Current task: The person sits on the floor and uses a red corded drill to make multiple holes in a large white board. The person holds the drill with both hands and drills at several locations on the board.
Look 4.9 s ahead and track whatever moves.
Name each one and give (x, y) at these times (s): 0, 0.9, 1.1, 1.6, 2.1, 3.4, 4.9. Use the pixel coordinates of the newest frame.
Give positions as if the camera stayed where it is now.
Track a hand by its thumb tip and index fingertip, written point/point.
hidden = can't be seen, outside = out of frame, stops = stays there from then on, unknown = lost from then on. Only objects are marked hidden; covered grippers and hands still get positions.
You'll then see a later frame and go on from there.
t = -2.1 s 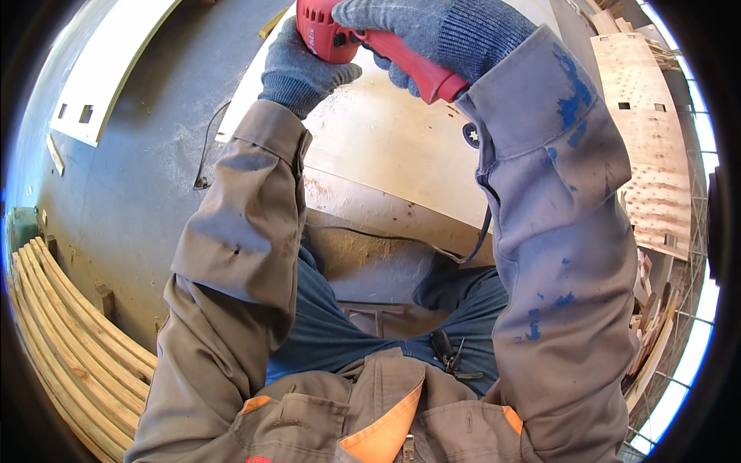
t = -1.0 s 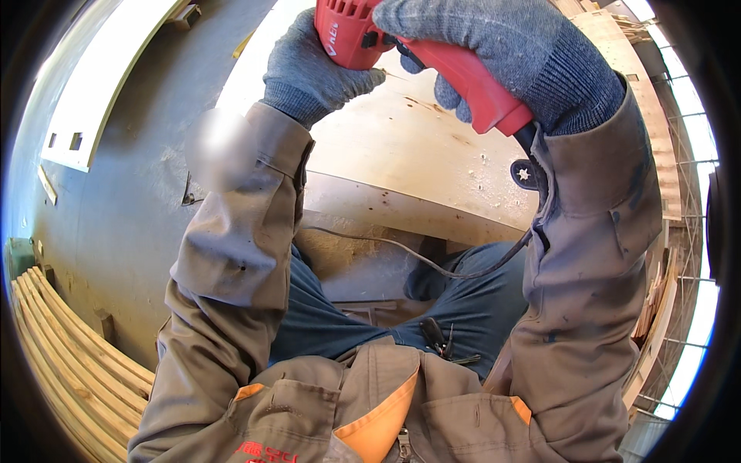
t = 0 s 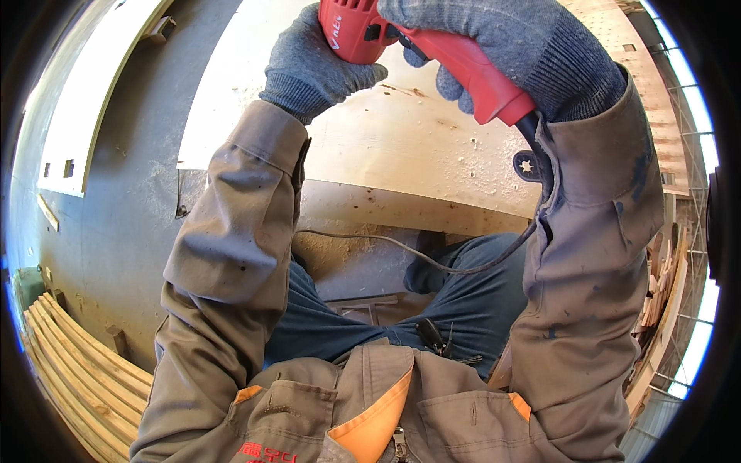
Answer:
red corded drill: (426, 41) (426, 44) (429, 45) (428, 44) (406, 34) (393, 42) (349, 41)
left hand: (391, 72)/(357, 13) (390, 75)/(358, 18) (391, 75)/(361, 17) (389, 76)/(360, 19) (383, 72)/(349, 19) (375, 72)/(337, 23) (374, 92)/(335, 49)
right hand: outside/(423, 41) (386, 3)/(416, 41) (385, 1)/(410, 38) outside/(400, 35) outside/(388, 31) (358, 9)/(387, 47) (359, 41)/(399, 77)

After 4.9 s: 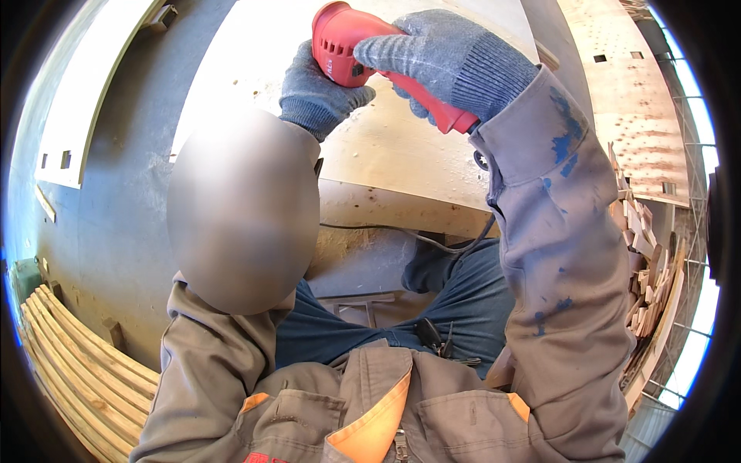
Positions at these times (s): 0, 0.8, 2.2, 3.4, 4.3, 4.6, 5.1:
red corded drill: (361, 37) (466, 29) (435, 47) (437, 80) (450, 78) (437, 81) (370, 78)
left hand: (383, 92)/(345, 44) (396, 56)/outside (384, 111)/(357, 41) (393, 121)/(367, 37) (390, 118)/(366, 43) (385, 119)/(360, 44) (340, 90)/(324, 37)
right hand: (375, 40)/(415, 80) outside/(463, 55) outside/(428, 35) (384, 37)/(421, 86) (390, 42)/(423, 83) (385, 43)/(422, 89) (334, 70)/(388, 107)

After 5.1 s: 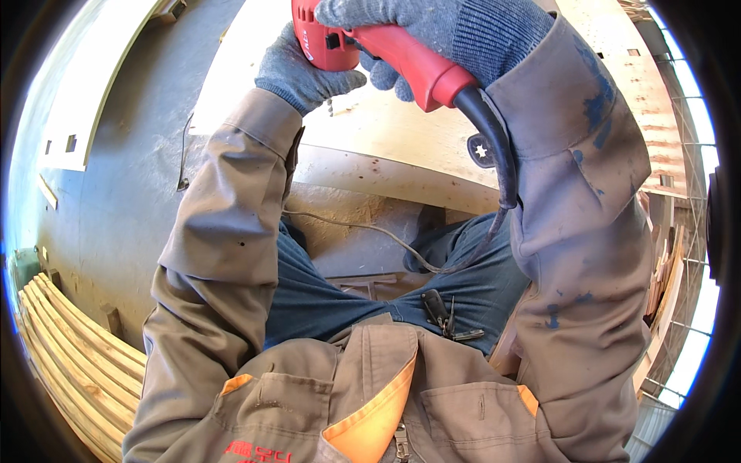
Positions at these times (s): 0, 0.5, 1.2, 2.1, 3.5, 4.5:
red corded drill: (380, 41) (410, 53) (407, 65) (402, 66) (427, 71) (304, 17)
left hand: (352, 55)/(338, 17) (314, 19)/(349, 15) (370, 72)/(357, 27) (367, 66)/(345, 32) (395, 90)/(364, 30) (271, 55)/(242, 6)
right hand: (360, 14)/(396, 51) (354, 27)/(380, 61) (372, 42)/(399, 72) (374, 37)/(400, 72) (401, 45)/(411, 58) outside/(296, 33)

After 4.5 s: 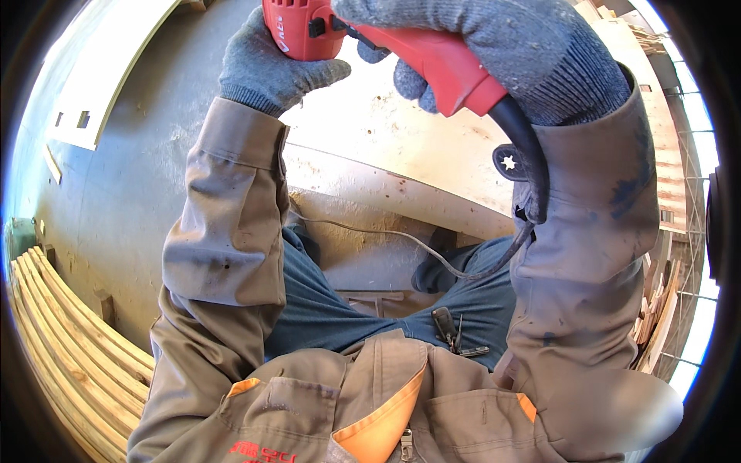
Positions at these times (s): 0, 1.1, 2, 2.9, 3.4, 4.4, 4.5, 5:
red corded drill: (389, 41) (377, 49) (375, 51) (373, 54) (347, 30) (330, 17) (327, 20) (330, 28)
left hand: (339, 67)/(311, 9) (346, 74)/(311, 13) (343, 74)/(311, 11) (340, 77)/(305, 16) (327, 65)/(295, 20) (322, 61)/(293, 20) (319, 65)/(288, 20) (323, 67)/(291, 24)
right hand: (370, 12)/(393, 58) (335, 6)/(379, 49) (336, 9)/(382, 52) (326, 2)/(355, 49) outside/(356, 33) outside/(316, 18) unknown

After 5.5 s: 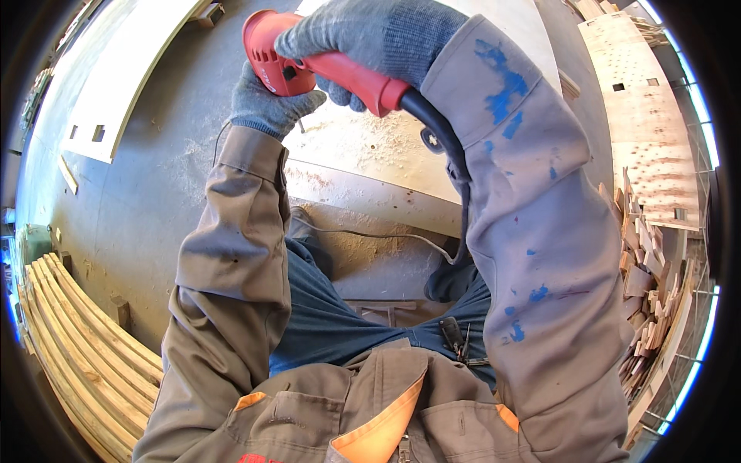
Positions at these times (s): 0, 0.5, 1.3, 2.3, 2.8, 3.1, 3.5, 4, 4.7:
red corded drill: (324, 64) (332, 73) (328, 79) (330, 75) (338, 73) (336, 72) (337, 75) (348, 98) (343, 84)
left hand: (323, 84)/(294, 42) (313, 86)/(293, 44) (260, 47)/(297, 38) (316, 77)/(305, 40) (290, 54)/(306, 37) (273, 53)/(299, 40) (281, 61)/(299, 43) (304, 80)/(312, 60) (324, 92)/(308, 46)

